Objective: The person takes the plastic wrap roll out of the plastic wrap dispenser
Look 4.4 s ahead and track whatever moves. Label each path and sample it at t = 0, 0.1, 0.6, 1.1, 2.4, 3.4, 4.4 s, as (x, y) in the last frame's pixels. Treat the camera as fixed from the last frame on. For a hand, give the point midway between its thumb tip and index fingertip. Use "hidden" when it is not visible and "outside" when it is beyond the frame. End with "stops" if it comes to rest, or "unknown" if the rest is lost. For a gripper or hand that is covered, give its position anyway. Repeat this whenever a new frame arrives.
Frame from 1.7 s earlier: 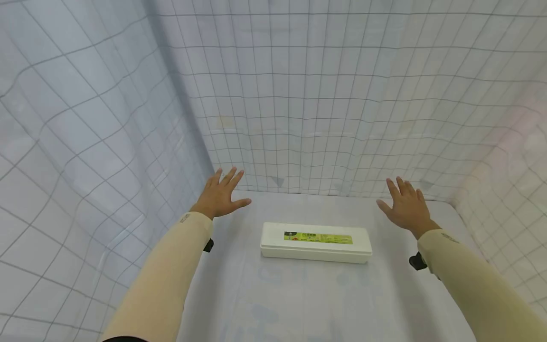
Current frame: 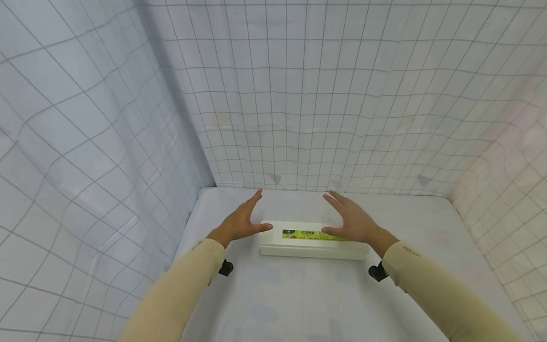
left hand: (259, 208) (258, 210) (255, 224) (255, 239) (264, 243) stops
right hand: (314, 213) (311, 216) (298, 227) (291, 236) (285, 241) stops

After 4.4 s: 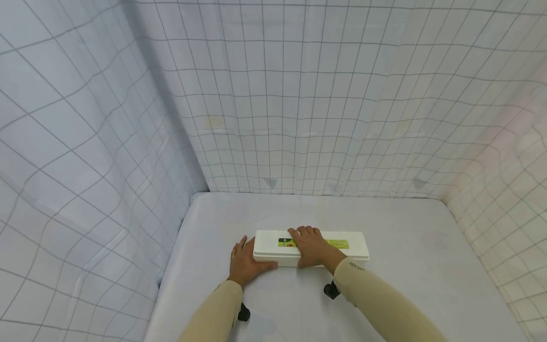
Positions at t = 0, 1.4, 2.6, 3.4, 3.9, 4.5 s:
white dispenser lid with green label: (311, 244) (311, 241) (312, 238) (321, 236) (329, 235) (346, 235)
right hand: (285, 246) (285, 243) (281, 237) (288, 233) (296, 230) (312, 228)

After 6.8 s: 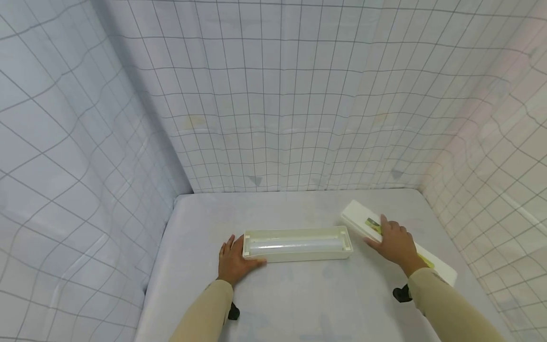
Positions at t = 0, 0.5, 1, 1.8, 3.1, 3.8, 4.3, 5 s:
white dispenser lid with green label: (395, 242) (416, 252) (434, 268) (456, 286) (454, 283) (452, 283) stops
right hand: (364, 227) (384, 236) (405, 249) (427, 268) (415, 244) (379, 215) (355, 214) (321, 229)

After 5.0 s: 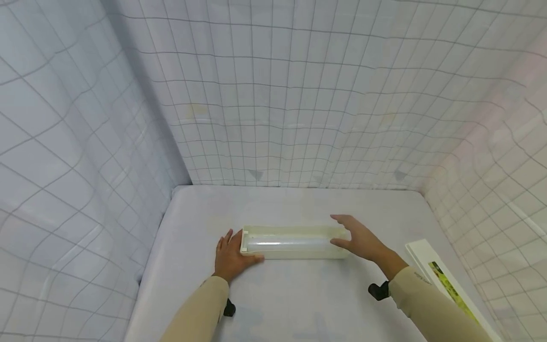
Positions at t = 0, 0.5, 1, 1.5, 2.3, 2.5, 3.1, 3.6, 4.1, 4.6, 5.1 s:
plastic wrap roll: (295, 244) (295, 244) (295, 244) (294, 245) (294, 241) (294, 241) (299, 236) (308, 227) (325, 217) (343, 213) (358, 220)
right hand: (322, 229) (311, 240) (301, 243) (300, 244) (300, 241) (300, 240) (309, 236) (318, 229) (335, 222) (352, 223) (366, 233)

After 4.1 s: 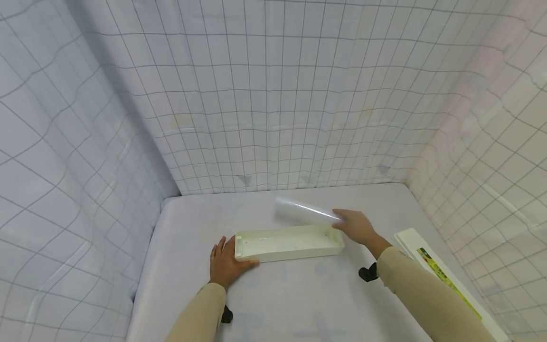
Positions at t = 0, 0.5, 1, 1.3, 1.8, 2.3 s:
plastic wrap roll: (315, 213) (332, 208) (348, 214) (358, 217) (367, 223) (370, 225)
right hand: (325, 217) (342, 217) (356, 226) (366, 232) (374, 240) (376, 242)

